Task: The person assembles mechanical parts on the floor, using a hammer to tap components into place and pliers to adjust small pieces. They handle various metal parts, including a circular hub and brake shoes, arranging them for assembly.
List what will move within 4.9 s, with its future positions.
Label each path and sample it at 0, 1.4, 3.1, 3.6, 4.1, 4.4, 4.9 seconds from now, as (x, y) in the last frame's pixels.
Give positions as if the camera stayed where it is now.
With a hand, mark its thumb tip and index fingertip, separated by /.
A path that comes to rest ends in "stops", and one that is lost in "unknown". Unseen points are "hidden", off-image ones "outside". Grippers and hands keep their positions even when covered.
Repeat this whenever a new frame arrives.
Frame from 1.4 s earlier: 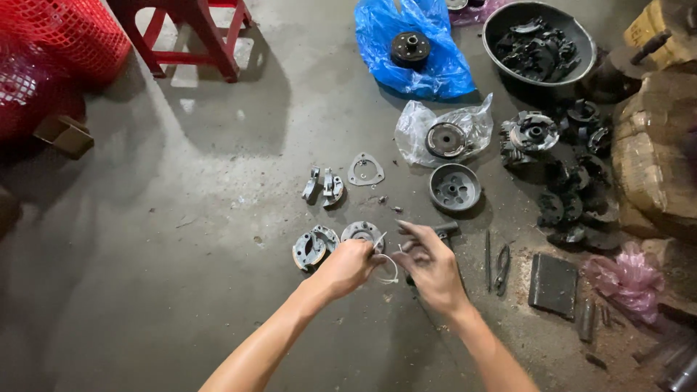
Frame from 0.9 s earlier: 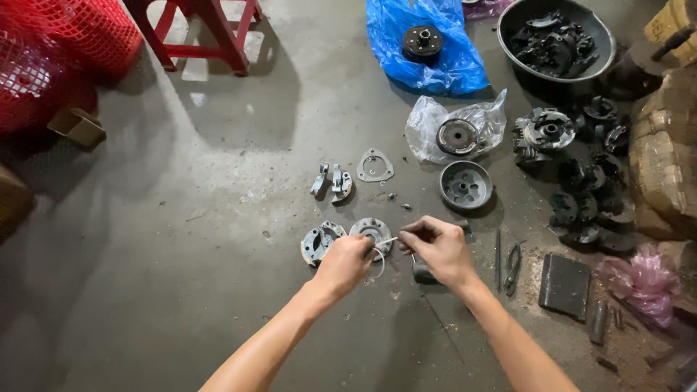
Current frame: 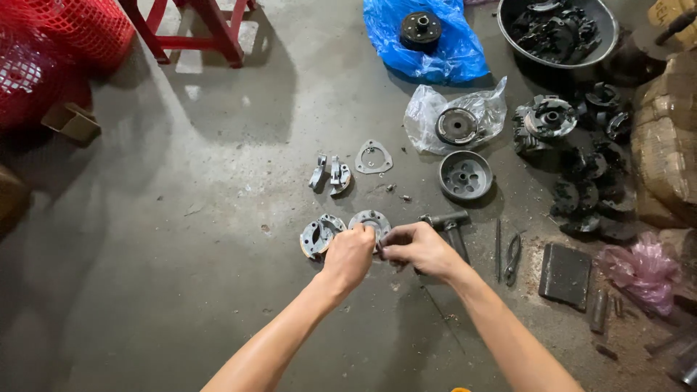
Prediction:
white zip tie: (378, 248) (401, 256) hidden hidden hidden hidden hidden
curved brake shoe: (331, 223) hidden hidden hidden hidden (341, 233) (316, 226)
left hand: (362, 240)/(363, 240) (387, 253)/(396, 247) unknown
right hand: (382, 255)/(380, 249) (421, 265)/(420, 264) unknown

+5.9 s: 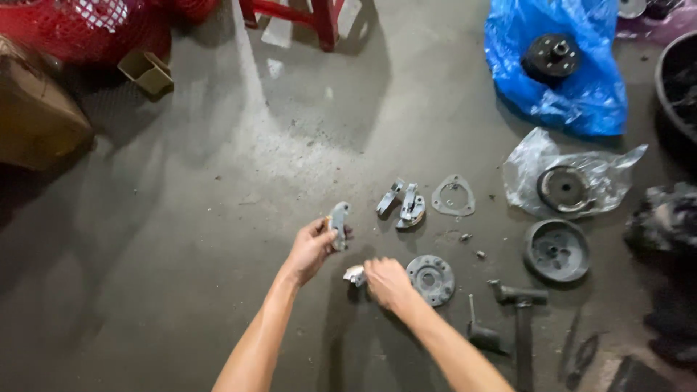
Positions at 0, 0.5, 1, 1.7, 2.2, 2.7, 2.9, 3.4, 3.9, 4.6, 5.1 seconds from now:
round metal hub plate: (430, 280) (430, 280) (430, 280) (430, 280) (430, 280) (430, 280) (430, 280) (430, 280) (425, 280) (425, 280) (414, 278)
curved brake shoe: (550, 318) hidden hidden outside (447, 347) (477, 360) (485, 375) (441, 335) (454, 315) (447, 322) (390, 312)
curved brake shoe: (355, 274) outside hidden outside (359, 287) (344, 269) (344, 269) (344, 269) (344, 269) (344, 269) (357, 269)
curved brake shoe: (339, 225) hidden hidden outside (357, 293) (337, 274) stops
right hand: (374, 284)/(374, 274) outside unknown

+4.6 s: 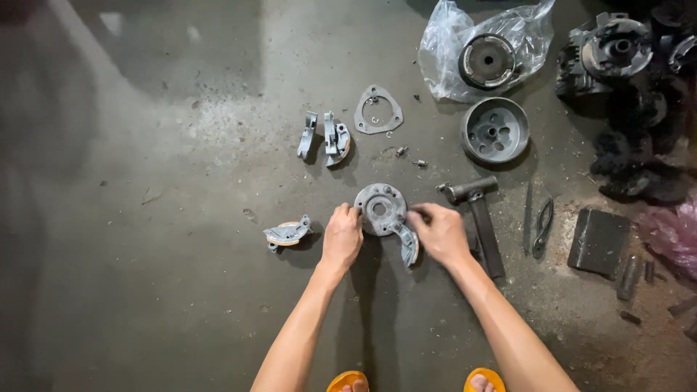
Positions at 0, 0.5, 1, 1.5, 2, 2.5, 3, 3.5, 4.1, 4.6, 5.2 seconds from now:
round metal hub plate: (380, 209) (365, 212) (375, 223) (369, 216) (366, 186) (365, 193) (363, 191) (363, 191) (368, 193) (361, 200) (356, 211)
curved brake shoe: (407, 244) (346, 258) (348, 250) (350, 242) (342, 195) (328, 175) (328, 175) (328, 175) (328, 175) (328, 175) (327, 180)
curved brake shoe: (289, 230) (303, 225) (353, 200) (400, 251) (384, 224) (369, 234) (370, 241) (370, 241) (370, 241) (354, 242) (365, 244)
curved brake shoe: (282, 238) (282, 238) (282, 238) (282, 238) (282, 238) (301, 232) (374, 229) (388, 210) (397, 199) (388, 220) (396, 229)
left hand: (360, 219)/(358, 215) (318, 237)/(305, 209) (362, 218)/(347, 204) (363, 260)/(344, 233) (339, 214)/(336, 193) (297, 247)/(293, 222) (367, 238)/(361, 230) (376, 215)/(378, 216) (362, 219)/(351, 208) (351, 229)/(344, 214) (338, 210)/(319, 192)
right hand: (411, 219)/(413, 213) (356, 246)/(360, 235) (376, 200)/(378, 188) (398, 237)/(403, 226) (383, 221)/(387, 205) (377, 213)/(377, 204) (383, 225)/(376, 213) (384, 220)/(385, 203) (396, 204)/(397, 190) (388, 213)/(391, 200) (388, 207)/(389, 200)

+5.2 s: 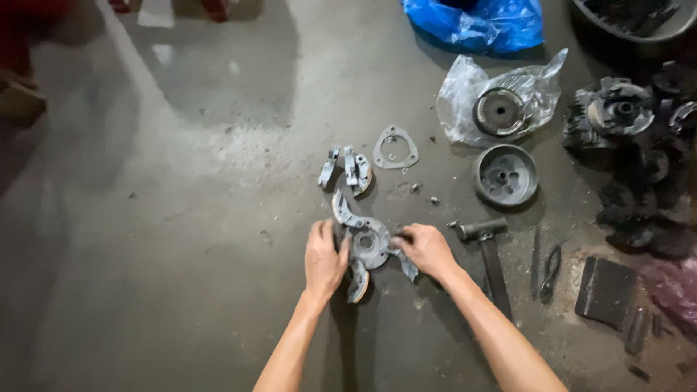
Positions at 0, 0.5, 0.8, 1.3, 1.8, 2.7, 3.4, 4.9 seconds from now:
curved brake shoe: (344, 211) (337, 213) (332, 215) (332, 223) (333, 225) (333, 217) (329, 232) hidden
curved brake shoe: (358, 281) (358, 281) (358, 281) (358, 281) (358, 281) (358, 281) (375, 285) (370, 287)
curved brake shoe: (405, 262) (404, 224) stops
small black rubber damper: (432, 138) (432, 135) (413, 174) (383, 223) (386, 224) hidden hidden hidden
left hand: (350, 240)/(333, 221) (347, 237)/(335, 219) (348, 238)/(333, 221) (351, 239)/(334, 225) (353, 239)/(335, 226) (349, 241)/(335, 225) (351, 242)/(333, 233) (349, 246)/(358, 213)
right hand: (398, 241)/(399, 234) (433, 144)/(435, 138) (411, 183)/(409, 177) (386, 227)/(386, 226) (389, 226)/(391, 226) (394, 139)/(395, 137) (379, 282)/(383, 278) (385, 262)/(387, 261)

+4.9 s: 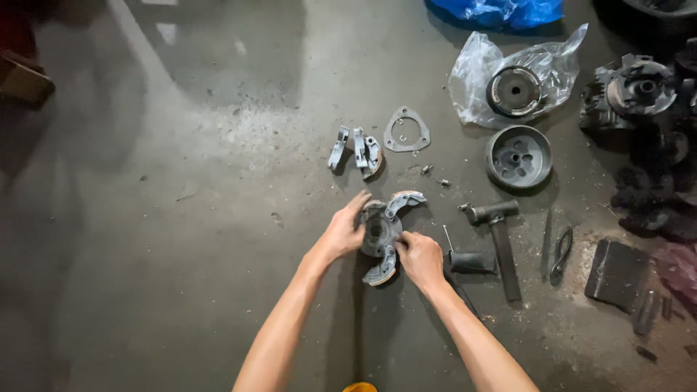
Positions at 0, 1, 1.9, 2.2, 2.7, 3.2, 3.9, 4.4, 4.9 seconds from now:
left hand: (361, 229)/(369, 196) (376, 268)/(359, 209) (381, 271)/(347, 221) (354, 265)/(360, 211) (384, 260)/(355, 217) (364, 262)/(355, 210) (377, 258)/(355, 220) (373, 255)/(360, 213) (384, 255)/(386, 241)
right hand: (397, 245)/(398, 244) (410, 232)/(416, 243) (405, 231)/(410, 238) (403, 250)/(407, 260) (408, 214)/(410, 217) (409, 230)/(409, 234) (398, 240)/(405, 242) (394, 256)/(399, 212) (395, 245)/(409, 241)

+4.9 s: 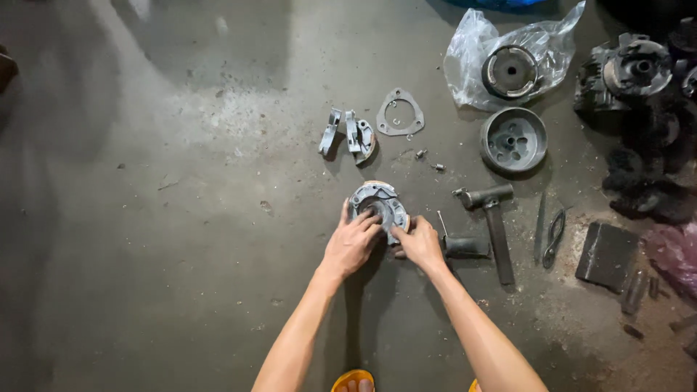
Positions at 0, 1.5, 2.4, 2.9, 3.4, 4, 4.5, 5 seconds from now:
round metal hub plate: (375, 212) (375, 213) (380, 213) (376, 208) (375, 208) (382, 210) (389, 218) (389, 218)
small metal spring: (438, 167) (438, 167) (438, 167) (438, 167) (438, 167) (440, 166) (371, 228) (407, 177)
left hand: (378, 243)/(380, 228) (375, 243)/(357, 189) (376, 240)/(356, 189) (381, 240)/(354, 190) (368, 243)/(357, 189) (388, 242)/(371, 199) (364, 227)/(371, 226) (419, 189)/(415, 171)
right hand: (389, 232)/(403, 228) (383, 232)/(387, 227) (391, 228)/(392, 229) (393, 231)/(392, 239) (400, 223)/(398, 231) (445, 177)/(444, 168) (427, 222)/(420, 215) (529, 247)/(537, 261)

